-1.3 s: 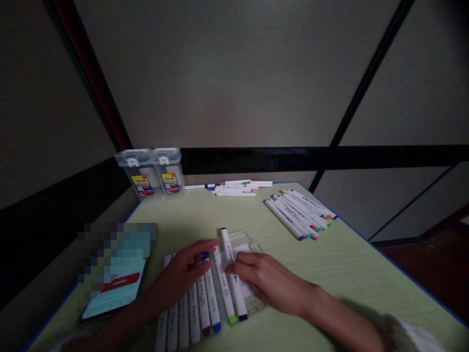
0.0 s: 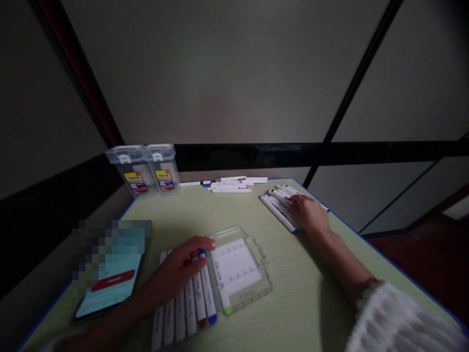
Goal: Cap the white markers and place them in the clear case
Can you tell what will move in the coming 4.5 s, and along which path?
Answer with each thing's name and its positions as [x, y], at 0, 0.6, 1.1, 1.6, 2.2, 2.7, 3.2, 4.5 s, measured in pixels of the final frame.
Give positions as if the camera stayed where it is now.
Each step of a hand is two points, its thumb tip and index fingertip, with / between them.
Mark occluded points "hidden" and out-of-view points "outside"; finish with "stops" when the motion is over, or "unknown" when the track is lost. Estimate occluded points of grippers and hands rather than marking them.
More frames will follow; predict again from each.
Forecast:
white marker with yellow ends: [231, 191] [231, 191] [231, 191] [231, 191] [228, 191] [228, 195] [228, 192] [233, 226]
left hand: [204, 258]/[214, 252] [204, 258]/[215, 254] [205, 259]/[215, 255] [204, 259]/[215, 255] [203, 264]/[215, 257] [204, 262]/[215, 257] [204, 261]/[215, 255] [208, 252]/[210, 243]
right hand: [293, 204]/[290, 199] [292, 205]/[290, 201] [292, 205]/[290, 201] [261, 197]/[258, 194] [244, 198]/[241, 192] [241, 199]/[241, 198] [241, 198]/[240, 197] [255, 213]/[255, 221]

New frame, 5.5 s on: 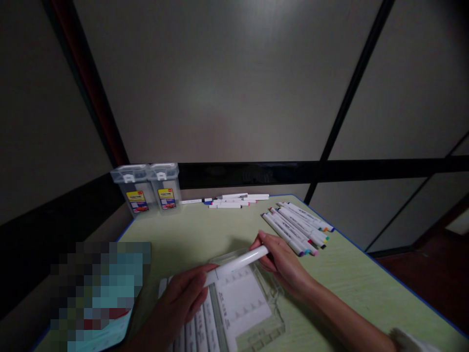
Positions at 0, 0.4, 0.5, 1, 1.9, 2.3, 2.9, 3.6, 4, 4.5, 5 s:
left hand: [205, 274]/[210, 271] [209, 270]/[216, 268] [210, 270]/[218, 268] [210, 266]/[218, 266] [202, 265]/[218, 261] [203, 263]/[218, 261] [207, 267]/[219, 265] [205, 264]/[223, 264] [203, 263]/[221, 265] [205, 263]/[220, 266] [206, 265]/[221, 269]

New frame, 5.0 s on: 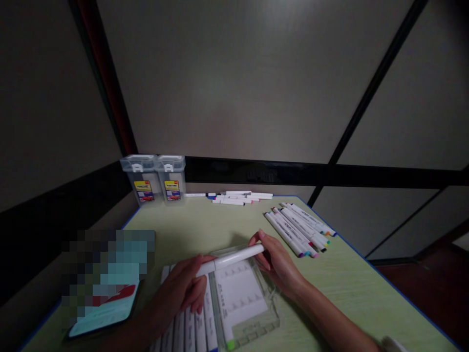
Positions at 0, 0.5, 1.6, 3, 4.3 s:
left hand: [207, 256]/[221, 261] [208, 258]/[221, 261] [216, 272]/[223, 257] [214, 272]/[221, 255] [210, 257]/[221, 256]
right hand: [257, 230]/[250, 248] [258, 231]/[251, 247] [259, 230]/[253, 247] [253, 236]/[256, 245] [253, 238]/[254, 240]

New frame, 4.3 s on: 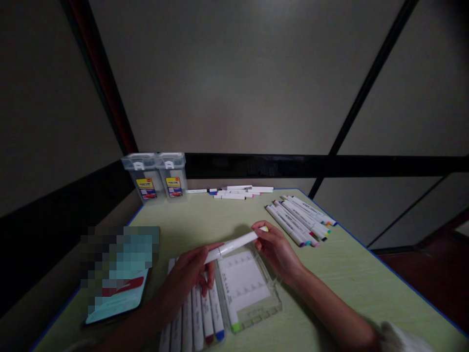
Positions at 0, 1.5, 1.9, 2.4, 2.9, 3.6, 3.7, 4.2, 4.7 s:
left hand: [213, 248]/[224, 248] [218, 268]/[226, 249] [219, 271]/[229, 251] [219, 260]/[228, 250] [217, 254]/[224, 254] [213, 248]/[220, 252] [214, 248]/[220, 251] stops
right hand: [254, 229]/[256, 231] [254, 229]/[256, 235] [254, 229]/[256, 235] [255, 227]/[256, 235] [253, 227]/[256, 236] [253, 228]/[255, 234] [252, 228]/[255, 233] [252, 228]/[256, 237] [252, 227]/[260, 240]

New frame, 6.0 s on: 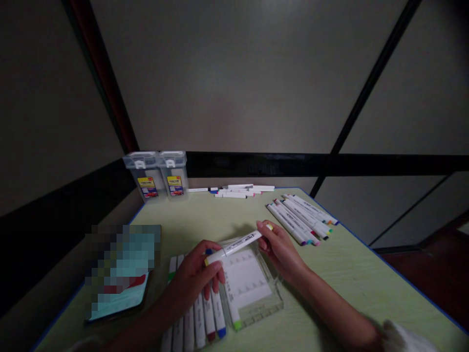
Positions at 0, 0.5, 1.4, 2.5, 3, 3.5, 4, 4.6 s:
left hand: [223, 263]/[221, 256] [222, 258]/[219, 258] [220, 253]/[216, 271] [215, 248]/[218, 274] [219, 252]/[213, 280] [222, 259]/[227, 258] [222, 258]/[231, 251] [223, 261]/[231, 251]
right hand: [257, 222]/[264, 236] [258, 223]/[262, 236] [267, 216]/[259, 234] [258, 227]/[259, 233] [258, 227]/[260, 232] [258, 227]/[260, 232] [256, 225]/[263, 236] [258, 223]/[267, 238]

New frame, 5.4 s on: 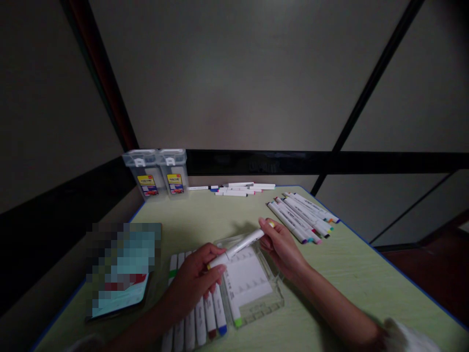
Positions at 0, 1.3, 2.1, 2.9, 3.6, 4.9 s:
left hand: [224, 267]/[226, 260] [220, 254]/[216, 278] [219, 254]/[219, 278] [214, 247]/[213, 276] [211, 243]/[210, 275] [220, 254]/[217, 256]

